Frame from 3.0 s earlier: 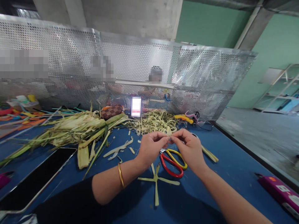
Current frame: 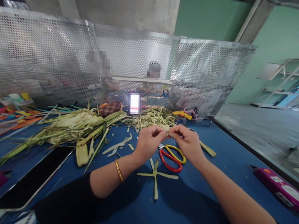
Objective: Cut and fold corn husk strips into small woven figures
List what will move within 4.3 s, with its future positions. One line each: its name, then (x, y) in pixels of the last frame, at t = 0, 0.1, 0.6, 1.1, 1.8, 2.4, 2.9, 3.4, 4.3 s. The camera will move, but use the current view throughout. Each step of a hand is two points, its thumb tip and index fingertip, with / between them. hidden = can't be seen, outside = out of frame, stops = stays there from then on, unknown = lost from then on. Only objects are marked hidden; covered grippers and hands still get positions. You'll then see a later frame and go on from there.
right hand: (170, 134)/(170, 136) (169, 134)/(169, 136) (170, 133)/(169, 133) (170, 134)/(170, 137) (170, 133)/(169, 134) (169, 133)/(170, 135) (170, 132)/(171, 134) (169, 133)/(169, 134) (176, 124)/(170, 130)

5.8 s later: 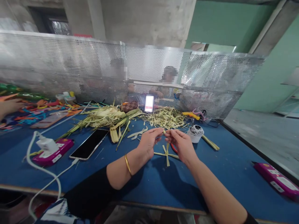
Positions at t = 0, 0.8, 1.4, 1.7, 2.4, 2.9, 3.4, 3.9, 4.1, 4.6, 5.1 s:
pale corn husk strip: (164, 132) (167, 133) (171, 133) (191, 125) (168, 143) (167, 142) (166, 145) (170, 141) stops
star-shaped corn husk figure: (167, 155) (167, 155) (167, 155) (168, 154) (166, 138) (166, 137) (166, 138) (168, 141) stops
left hand: (164, 130)/(163, 130) (167, 133)/(166, 134) (167, 131)/(167, 133) (171, 152)/(166, 154) (165, 138)/(167, 140) (167, 135)/(168, 138) (167, 139)/(168, 139) (168, 140)/(170, 143) (169, 141)/(171, 145) (170, 142)/(171, 147) (170, 144)/(172, 147)
right hand: (169, 130)/(167, 132) (166, 134)/(166, 135) (175, 130)/(175, 132) (190, 125)/(191, 129) (168, 143)/(171, 146) (169, 142)/(170, 145) (167, 145)/(170, 148) (171, 140)/(171, 144) (171, 141)/(172, 145) (171, 142)/(173, 146) (172, 141)/(171, 142)

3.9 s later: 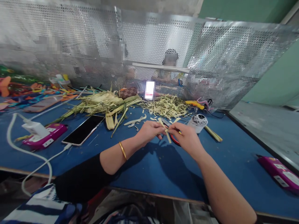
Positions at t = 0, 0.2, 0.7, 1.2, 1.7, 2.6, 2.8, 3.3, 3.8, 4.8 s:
pale corn husk strip: (168, 130) (168, 131) (168, 132) (168, 132) (169, 133) (168, 136) (169, 137) hidden hidden (176, 128)
left hand: (166, 130)/(168, 133) (168, 130)/(169, 134) (169, 131)/(169, 137) (168, 134)/(170, 137) (170, 132)/(169, 136) (168, 136)/(168, 140) (168, 137)/(168, 141) (173, 130)/(174, 132) (174, 129)/(172, 127) (173, 133)/(169, 133)
right hand: (170, 130)/(170, 134) (170, 130)/(170, 134) (169, 132)/(171, 135) (170, 130)/(169, 132) (171, 130)/(171, 134) (169, 132)/(170, 135) (168, 133)/(169, 132) (173, 126)/(173, 125) (172, 125)/(171, 123) (170, 130)/(170, 131)

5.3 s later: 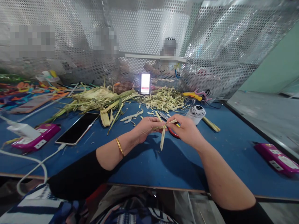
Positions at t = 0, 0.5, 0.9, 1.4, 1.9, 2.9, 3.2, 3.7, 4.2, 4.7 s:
pale corn husk strip: (172, 122) (168, 124) (168, 125) (173, 122) (166, 128) (166, 126) hidden hidden hidden hidden
left hand: (169, 124)/(166, 126) (165, 117)/(166, 127) (168, 126)/(166, 131) (169, 127)/(166, 131) (167, 127)/(166, 130) (168, 125)/(165, 129) (167, 126)/(164, 131) (169, 126)/(166, 130) (167, 126)/(165, 129) (169, 129)/(167, 132)

